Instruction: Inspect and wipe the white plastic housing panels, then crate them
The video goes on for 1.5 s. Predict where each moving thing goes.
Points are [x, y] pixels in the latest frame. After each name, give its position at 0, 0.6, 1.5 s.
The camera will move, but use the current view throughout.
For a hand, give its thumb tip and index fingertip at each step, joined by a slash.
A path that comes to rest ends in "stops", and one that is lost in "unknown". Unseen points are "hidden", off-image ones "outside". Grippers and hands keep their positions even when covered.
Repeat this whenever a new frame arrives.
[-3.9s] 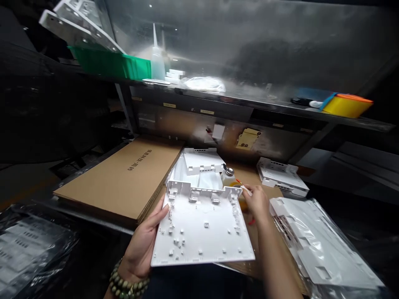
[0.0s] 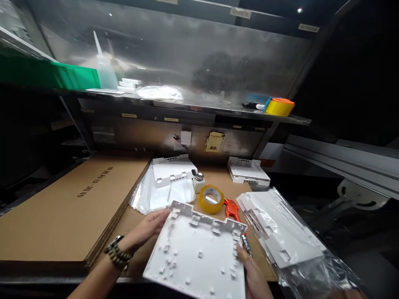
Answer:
white plastic housing panel: [198, 253] [241, 235] [162, 269]
clear plastic bag: hidden [176, 190] [190, 204]
left hand: [171, 211]/[177, 221] [176, 199]/[168, 192] [193, 226]/[182, 220]

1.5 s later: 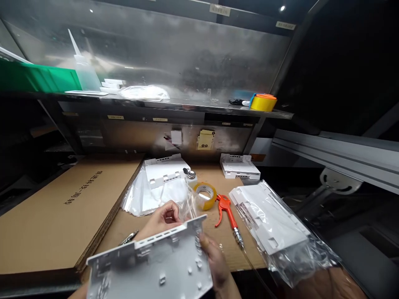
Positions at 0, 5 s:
white plastic housing panel: [153, 267] [119, 258]
clear plastic bag: [181, 202] [185, 211]
right hand: [203, 232]/[190, 229] [191, 248]/[189, 235]

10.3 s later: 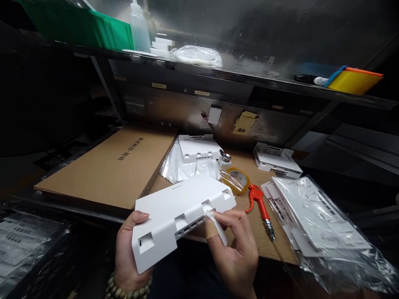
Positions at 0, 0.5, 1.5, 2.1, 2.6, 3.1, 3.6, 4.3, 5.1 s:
white plastic housing panel: [182, 216] [181, 208] [187, 218] [199, 210] [203, 212] [199, 200] [193, 199] [178, 197] [186, 217]
small white wipe: [217, 226] [207, 233] [251, 205] [259, 210] [260, 214] [259, 208] [180, 240] [249, 209] [241, 185]
left hand: [152, 218]/[161, 197] [143, 202]/[157, 186] [128, 199]/[153, 183] [181, 215]/[180, 212] [182, 220]/[182, 218] [175, 198]/[183, 186] [171, 182]/[183, 171] [151, 181]/[179, 172] unknown
right hand: [213, 220]/[212, 218] [208, 231]/[208, 231] [252, 205]/[246, 203] [264, 203]/[253, 204] [265, 205]/[253, 208] [258, 213]/[254, 207] [185, 244]/[178, 239] [249, 214]/[247, 204] [245, 189]/[241, 182]

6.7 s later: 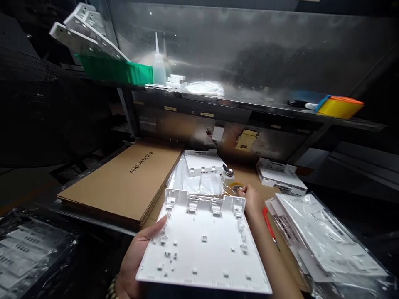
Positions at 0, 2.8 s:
white plastic housing panel: [204, 241] [252, 269]
left hand: [171, 220]/[185, 211] [227, 236]/[227, 237]
right hand: [239, 187]/[242, 191] [310, 282]/[273, 258]

